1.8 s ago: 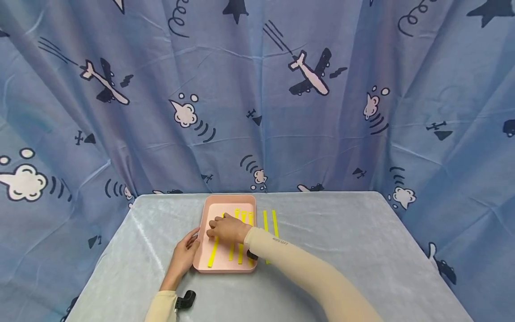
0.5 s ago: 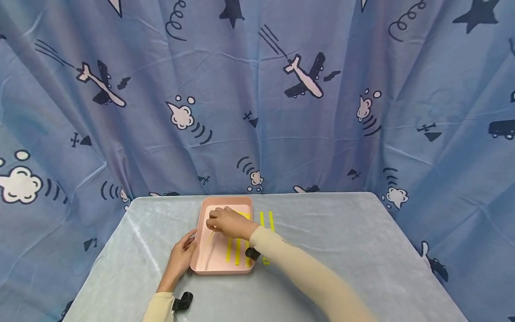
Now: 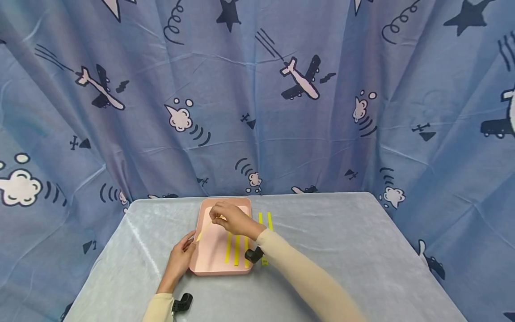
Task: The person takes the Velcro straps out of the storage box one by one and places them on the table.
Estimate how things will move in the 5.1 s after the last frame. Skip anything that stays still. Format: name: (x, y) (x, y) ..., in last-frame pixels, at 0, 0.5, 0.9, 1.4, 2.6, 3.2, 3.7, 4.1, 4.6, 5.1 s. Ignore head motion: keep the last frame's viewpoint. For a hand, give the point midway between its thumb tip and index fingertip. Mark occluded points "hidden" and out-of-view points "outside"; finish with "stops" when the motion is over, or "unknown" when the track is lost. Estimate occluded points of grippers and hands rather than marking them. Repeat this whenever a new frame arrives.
yellow Velcro strap: (211, 223) (217, 219) (220, 216) (228, 218) (262, 221) (277, 224) (283, 229) (282, 231) stops
right hand: (222, 221) (225, 217) (229, 214) (237, 215) (271, 218) (287, 221) (293, 224) (292, 228) (292, 231) (292, 233)

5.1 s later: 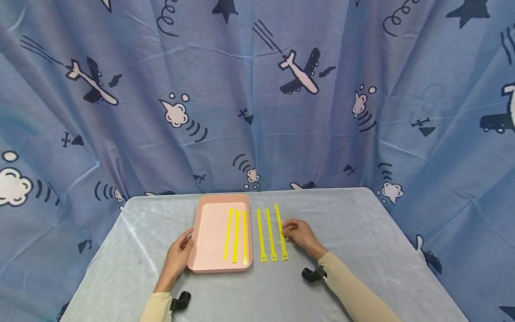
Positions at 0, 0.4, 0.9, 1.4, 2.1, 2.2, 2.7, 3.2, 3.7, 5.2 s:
right hand: (291, 229) (291, 228) (289, 225) (279, 223) (264, 220) (261, 220) (247, 216) (239, 218) (232, 225) (232, 235)

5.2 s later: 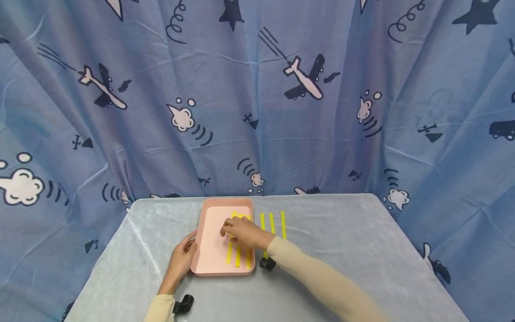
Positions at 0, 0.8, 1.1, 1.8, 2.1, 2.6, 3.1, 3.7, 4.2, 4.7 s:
yellow Velcro strap: (231, 238) (231, 237) (229, 239) (227, 240) (226, 239) (224, 236) (220, 233) (225, 228) (234, 224) (243, 226)
right hand: (235, 238) (237, 240) (236, 242) (232, 245) (230, 243) (228, 240) (228, 235) (232, 225) (243, 216) (253, 215)

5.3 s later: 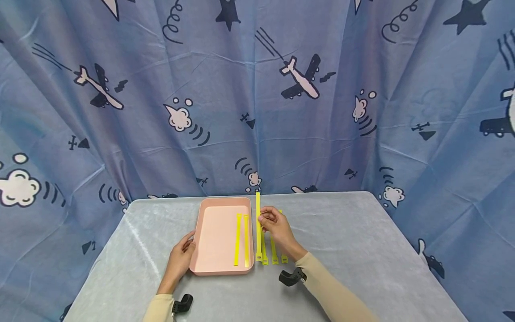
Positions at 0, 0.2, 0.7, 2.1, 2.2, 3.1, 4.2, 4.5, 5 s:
yellow Velcro strap: (258, 225) (263, 226) (276, 228) (295, 232) (295, 233) (294, 237) stops
right hand: (268, 214) (272, 215) (285, 216) (305, 221) (305, 222) (305, 225) (285, 223) (276, 224) (262, 222)

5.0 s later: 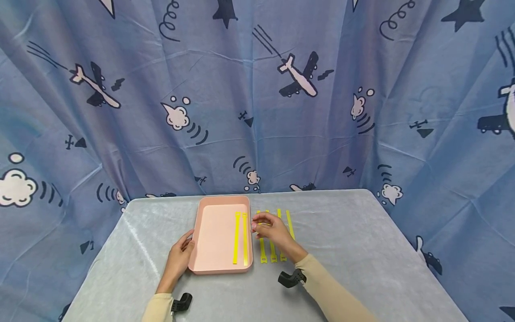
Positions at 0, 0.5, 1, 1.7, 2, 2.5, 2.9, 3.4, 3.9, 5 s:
yellow Velcro strap: (237, 238) (237, 238) (237, 238) (237, 238) (237, 238) (237, 238) (237, 238) (235, 239) (233, 241) (226, 243)
right hand: (261, 221) (248, 224) (238, 234) (237, 238) (238, 239) (240, 239) (242, 238) (239, 239) (236, 244) (234, 243)

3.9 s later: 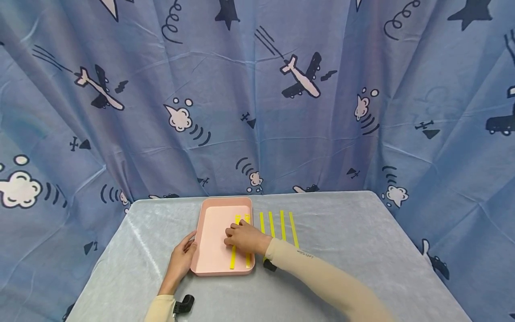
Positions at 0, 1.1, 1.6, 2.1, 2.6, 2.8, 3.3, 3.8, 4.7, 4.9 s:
yellow Velcro strap: (235, 242) (228, 245) (227, 239) (229, 234) (234, 231) (236, 230) (250, 230) (268, 229) (298, 229) (302, 230)
right hand: (238, 246) (236, 245) (235, 240) (236, 233) (240, 223) (244, 221) (259, 219) (276, 217) (306, 218) (310, 219)

